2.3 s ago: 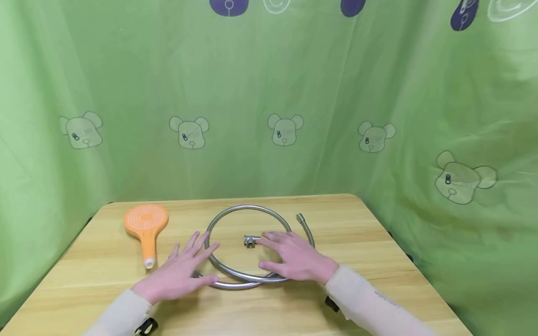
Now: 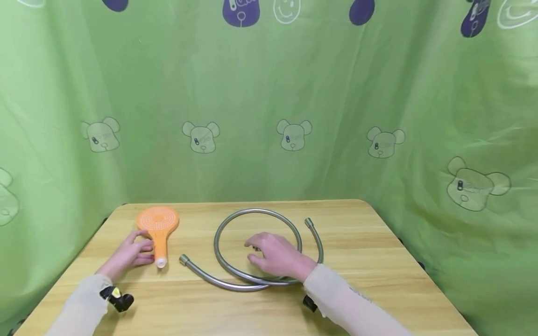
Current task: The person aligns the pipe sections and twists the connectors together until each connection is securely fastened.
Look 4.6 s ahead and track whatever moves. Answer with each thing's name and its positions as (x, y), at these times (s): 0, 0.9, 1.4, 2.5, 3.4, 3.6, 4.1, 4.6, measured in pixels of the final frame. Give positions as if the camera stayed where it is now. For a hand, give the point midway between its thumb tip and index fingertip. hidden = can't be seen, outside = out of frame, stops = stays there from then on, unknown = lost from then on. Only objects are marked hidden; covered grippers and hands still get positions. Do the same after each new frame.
left hand: (166, 236) (175, 234) (177, 233) stops
right hand: (260, 250) (247, 251) (230, 255) (207, 265) (209, 271) stops

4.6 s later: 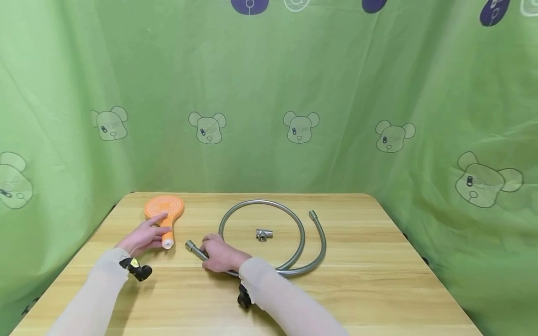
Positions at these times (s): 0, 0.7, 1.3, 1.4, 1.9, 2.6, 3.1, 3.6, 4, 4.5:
orange shower head: (165, 217) (163, 216) (158, 214) (158, 214) (158, 215) (157, 214) (154, 206) (155, 204) stops
right hand: (216, 258) (216, 256) (215, 251) (214, 250) (214, 247) (214, 241) (211, 238) (210, 232) stops

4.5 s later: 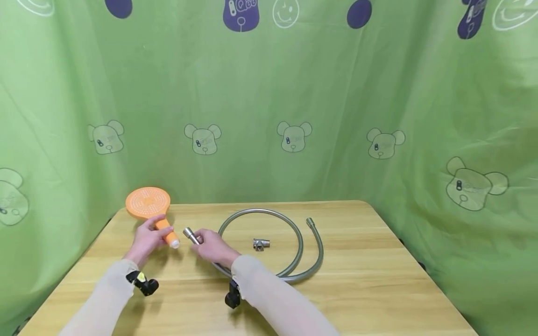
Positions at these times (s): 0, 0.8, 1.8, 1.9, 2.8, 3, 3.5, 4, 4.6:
orange shower head: (151, 212) (149, 209) (144, 205) (144, 206) (145, 204) (143, 202) stops
left hand: (184, 221) (182, 217) (179, 212) stops

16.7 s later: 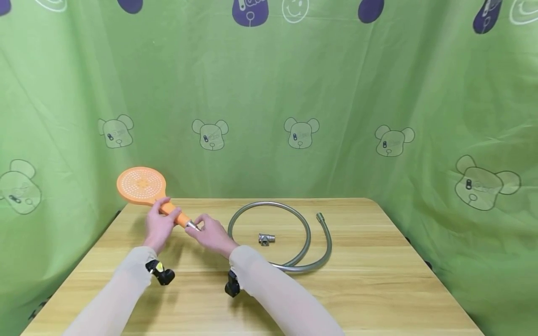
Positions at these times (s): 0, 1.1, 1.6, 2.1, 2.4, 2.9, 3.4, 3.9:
orange shower head: (149, 195) (149, 193) (148, 193) (149, 194) (149, 197) (152, 201) (152, 207) (156, 210)
left hand: (190, 202) (189, 201) (190, 201) (190, 202) (190, 203) (190, 208) (190, 212) (191, 217)
right hand: (205, 227) (206, 228) (206, 228) (207, 230) (207, 229) (215, 228) (226, 229) (235, 229)

